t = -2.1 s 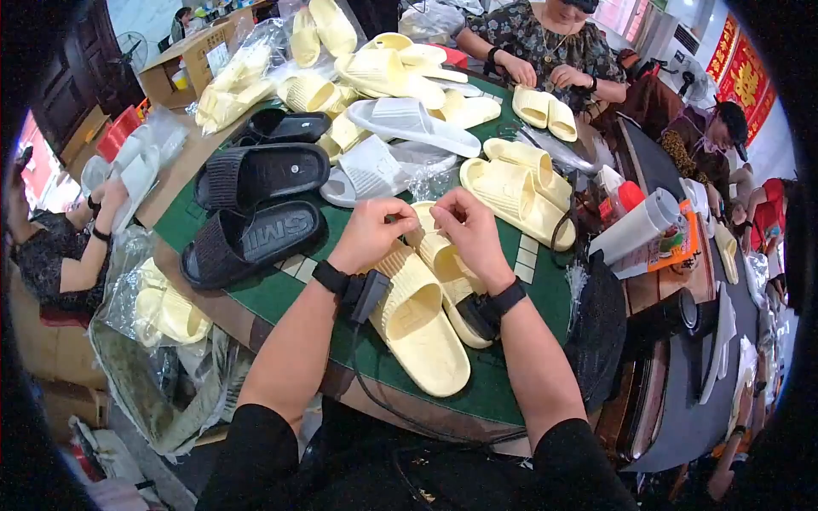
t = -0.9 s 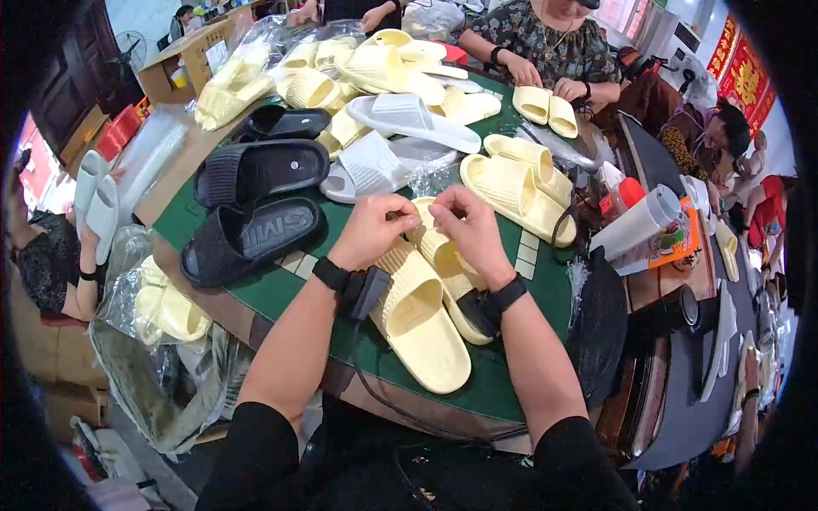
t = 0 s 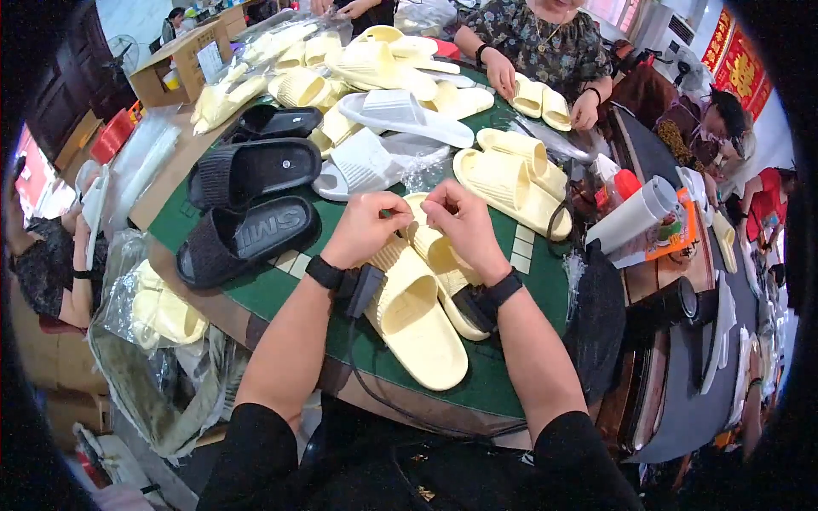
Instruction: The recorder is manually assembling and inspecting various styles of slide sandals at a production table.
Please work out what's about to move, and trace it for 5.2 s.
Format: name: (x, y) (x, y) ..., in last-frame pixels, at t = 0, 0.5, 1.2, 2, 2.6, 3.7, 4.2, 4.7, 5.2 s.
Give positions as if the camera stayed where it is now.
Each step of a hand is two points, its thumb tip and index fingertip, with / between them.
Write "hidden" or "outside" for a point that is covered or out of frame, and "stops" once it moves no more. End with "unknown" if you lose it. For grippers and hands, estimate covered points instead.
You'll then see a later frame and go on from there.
pair of pale yellow slide sandals: (427, 291) (427, 291) (427, 291) (427, 291) (427, 291) (427, 291) (437, 286) (449, 274) (247, 117)
left hand: (407, 219)/(406, 218) (404, 216)/(403, 215) (405, 216)/(404, 212) (403, 219)/(402, 217) (400, 214)/(401, 212) (379, 177)/(382, 175) (452, 278)/(456, 222) (440, 255)/(450, 221) (246, 141)/(226, 97)
right hand: (427, 206)/(431, 209) (422, 206)/(428, 208) (425, 207)/(431, 210) (422, 205)/(428, 208) (424, 206)/(431, 209) (461, 175)/(460, 182) (691, 208)/(683, 200) (753, 350)/(750, 341) (726, 353)/(734, 323)

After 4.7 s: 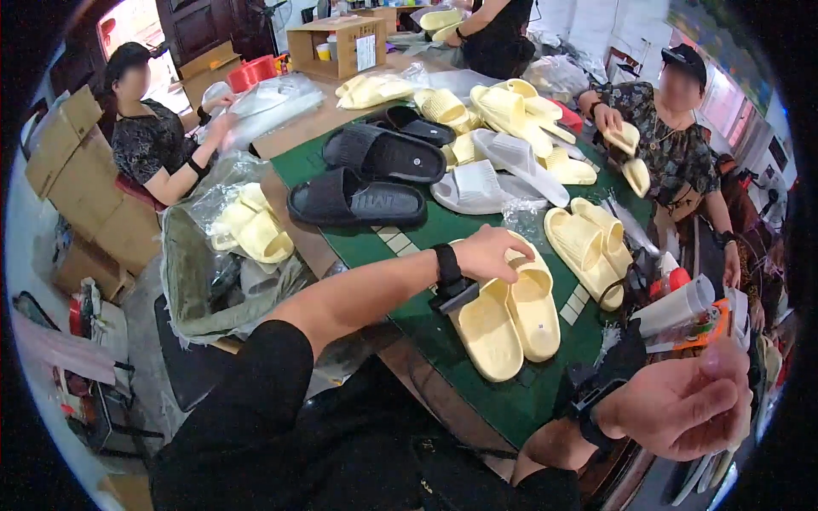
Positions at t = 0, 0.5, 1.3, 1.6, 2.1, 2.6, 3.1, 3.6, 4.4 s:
pair of pale yellow slide sandals: (509, 307) (395, 112) (410, 104) stops
light gray slide sandal: hidden hidden (726, 422) (726, 422) (718, 431) hidden hidden (527, 296) (414, 305)
light gray slide sandal: hidden hidden hidden (721, 451) (710, 433) (698, 416) (686, 399) (478, 314) (485, 340)
left hand: (511, 281)/(528, 258) (397, 129)/(394, 89) (344, 190)/(341, 179) (347, 198)/(352, 178) (383, 212)/(391, 190) (410, 232)/(420, 214) (414, 264)/(424, 245) (388, 268)/(397, 249) (432, 285)/(456, 241)
right hand: (733, 391)/(731, 381) (700, 350)/(712, 337) (605, 332)/(620, 327) unknown

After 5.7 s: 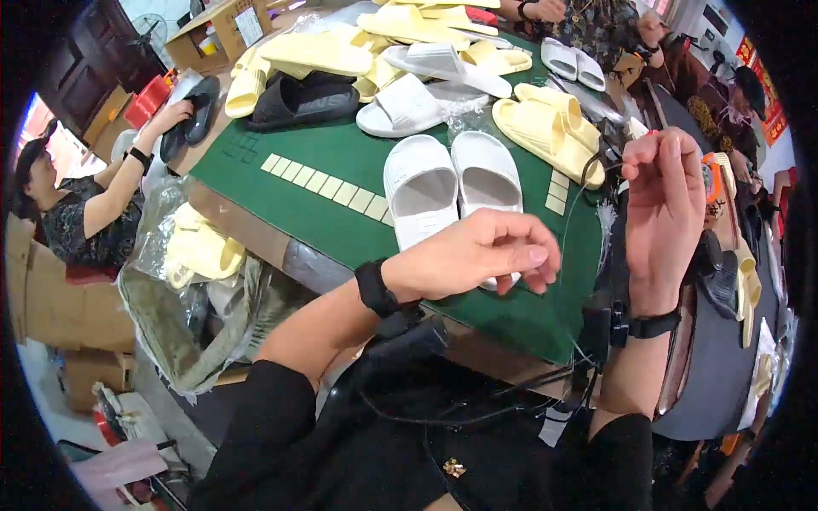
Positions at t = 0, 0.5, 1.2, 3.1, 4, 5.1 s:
thin clear plastic loop fastener: (575, 204) (568, 208) (504, 246) (480, 215) (471, 224) (405, 213)
left hand: (548, 259)/(555, 265) (554, 253)/(561, 229) (452, 219)/(481, 241) (443, 203)/(472, 210) (436, 202)/(465, 208) (393, 211)/(387, 218)
right hand: (676, 143)/(661, 139) (673, 131)/(659, 131) (567, 215)/(567, 219) (504, 235)/(496, 214) (488, 237)/(488, 232) (497, 236)/(494, 231)

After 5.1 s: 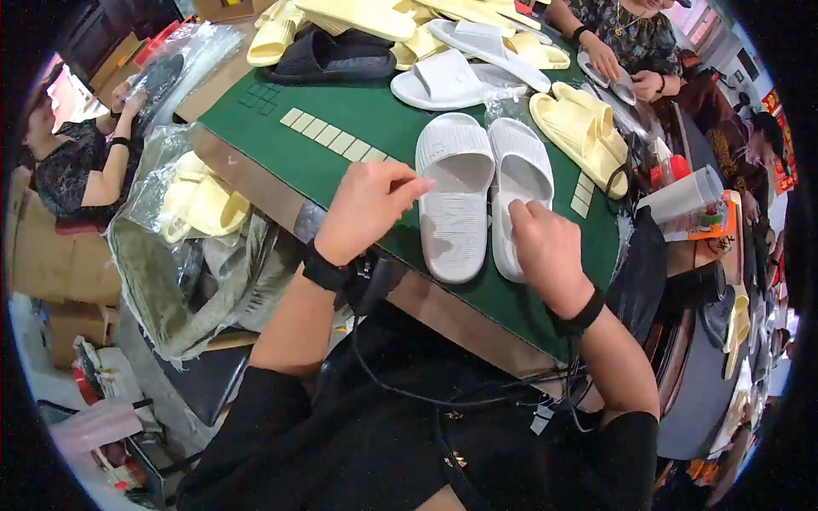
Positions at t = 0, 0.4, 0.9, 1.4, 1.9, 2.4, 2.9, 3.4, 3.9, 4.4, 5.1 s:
light gray slide sandal: (520, 192) (520, 192) (520, 192) (520, 190) (518, 189) (518, 189) (513, 210) (510, 229) stops
left hand: (426, 185)/(416, 191) (424, 127)/(411, 128) (461, 120)/(443, 111) (455, 116)/(456, 113) (505, 107)/(510, 106) (500, 113)/(499, 113) (487, 140)/(482, 139) (477, 142)/(479, 136) (496, 146)/(501, 141) (492, 148)/(494, 147) (488, 127)/(486, 128)
right hand: (524, 227)/(523, 222) (522, 199)/(520, 194) (518, 190)/(516, 186) (520, 187)/(520, 184) (519, 186)/(520, 183) (519, 189)/(522, 184) (511, 205)/(514, 206) (515, 229)/(521, 233) (521, 227)/(523, 230) (520, 228)/(521, 229) (534, 197)/(534, 182)

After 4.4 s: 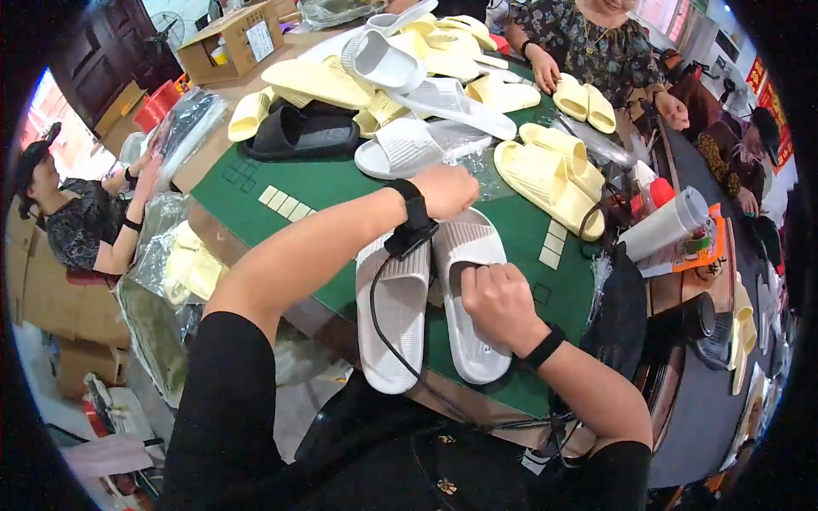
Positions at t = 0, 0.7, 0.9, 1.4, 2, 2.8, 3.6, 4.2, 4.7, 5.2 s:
thin clear plastic loop fastener: hidden hidden (465, 196) (434, 198) (445, 204) (444, 202) (441, 210) stops
left hand: (456, 209)/(458, 207) (446, 191)/(444, 192) (449, 194)/(449, 193) (420, 182)/(423, 176) (437, 217)/(440, 214) (431, 210)/(431, 207) (431, 208)/(435, 209) (438, 218)/(441, 220) stops
right hand: (483, 289)/(483, 291) (482, 266)/(480, 252) (478, 197)/(483, 177) (464, 191)/(464, 198) (458, 199)/(458, 202) (459, 201)/(461, 202) (448, 208)/(450, 207) (439, 215)/(441, 214) (444, 213)/(446, 212) (442, 211)/(446, 210)

